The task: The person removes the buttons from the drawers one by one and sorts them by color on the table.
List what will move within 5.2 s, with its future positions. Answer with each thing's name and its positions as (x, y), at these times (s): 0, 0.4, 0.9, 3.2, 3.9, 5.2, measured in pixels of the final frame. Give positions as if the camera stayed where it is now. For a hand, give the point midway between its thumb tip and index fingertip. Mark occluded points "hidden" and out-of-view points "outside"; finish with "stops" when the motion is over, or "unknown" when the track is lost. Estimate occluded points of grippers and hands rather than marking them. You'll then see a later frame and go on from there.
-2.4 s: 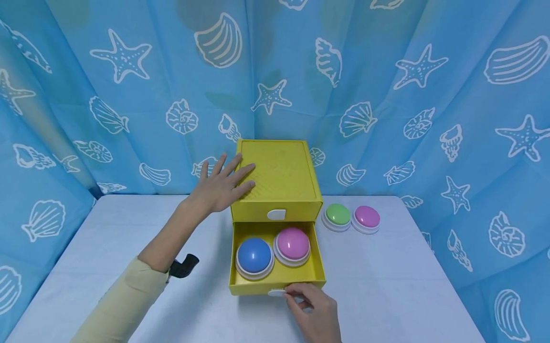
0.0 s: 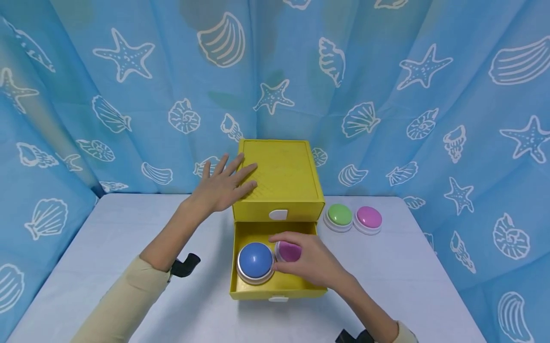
blue button with white base: (256, 262) (256, 262) (256, 262) (385, 224) (402, 223) (399, 223)
right hand: (274, 251) (264, 254) (260, 257) (387, 219) (402, 216) (399, 217)

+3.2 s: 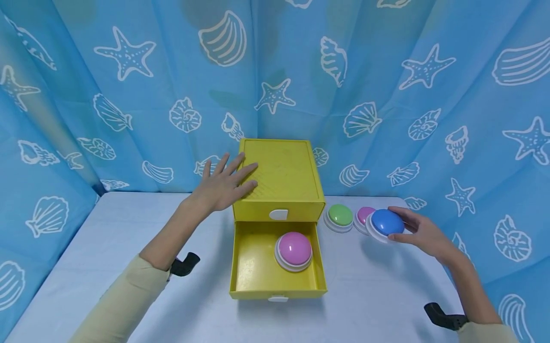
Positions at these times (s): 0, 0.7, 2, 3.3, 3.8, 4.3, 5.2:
blue button with white base: (386, 225) (403, 224) stops
right hand: (388, 220) (403, 217) (400, 218) (368, 210) (346, 227) (321, 239) (296, 245)

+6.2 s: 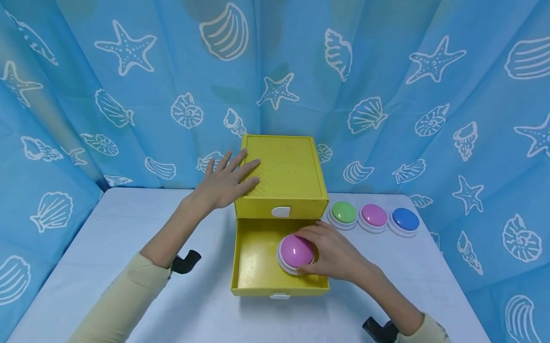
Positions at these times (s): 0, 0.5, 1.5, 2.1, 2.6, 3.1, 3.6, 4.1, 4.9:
pink button with white base: (297, 253) (298, 252) (349, 243) (372, 243) (383, 244) stops
right hand: (297, 250) (301, 247) (353, 237) (374, 236) (384, 237) (383, 238) (383, 240) (384, 235) (363, 229)

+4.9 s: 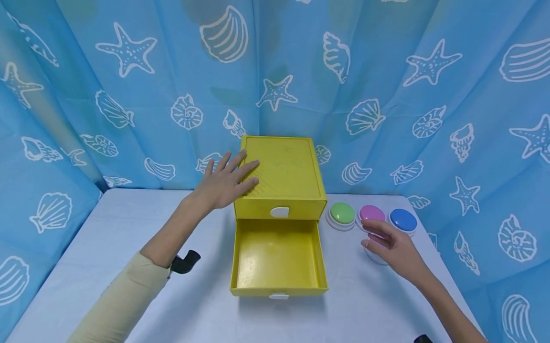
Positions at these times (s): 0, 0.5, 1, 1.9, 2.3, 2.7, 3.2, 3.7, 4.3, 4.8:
yellow drawer with white handle: (278, 260) (278, 260) (278, 260) (278, 260) (279, 259) (280, 258) (281, 255) (280, 248) (278, 239) (277, 234)
right hand: (361, 229) (348, 245) (323, 279) (290, 301) (291, 298) (291, 292) (291, 280) (289, 266) (288, 249) (285, 238)

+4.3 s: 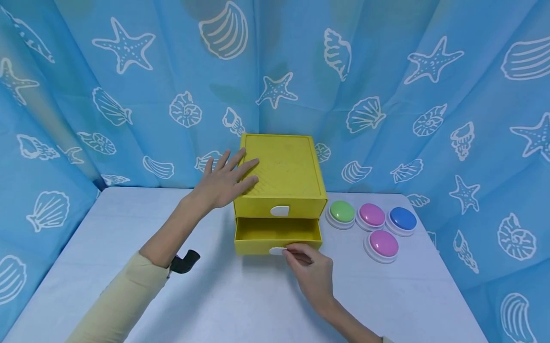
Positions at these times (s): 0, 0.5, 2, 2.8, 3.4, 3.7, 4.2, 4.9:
yellow drawer with white handle: (278, 238) (277, 233) (277, 226) stops
yellow drawer with white handle: hidden hidden (273, 240) (274, 240) (274, 244) (274, 248) (276, 253) (276, 261)
right hand: (288, 248) (285, 237) (284, 238) (282, 242) (282, 246) (283, 252) (285, 263) (286, 276)

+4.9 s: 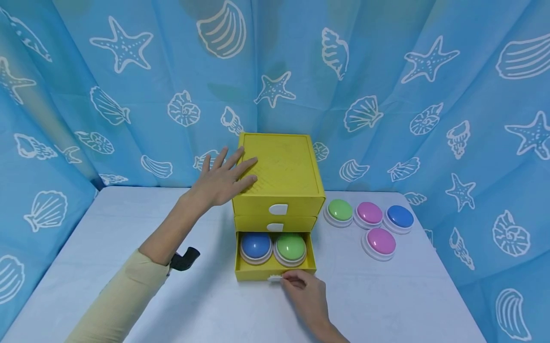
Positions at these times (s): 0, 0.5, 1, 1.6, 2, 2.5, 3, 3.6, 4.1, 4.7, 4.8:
green button with white base: (290, 249) (290, 249) (290, 249) (290, 249) (290, 249) (290, 249) (285, 260) (288, 261) (294, 252) (316, 242) (321, 241)
right hand: (285, 274) (284, 284) (283, 293) (285, 285) (279, 268) (275, 261) (284, 260) (290, 260) (296, 251) (319, 240) (323, 239)

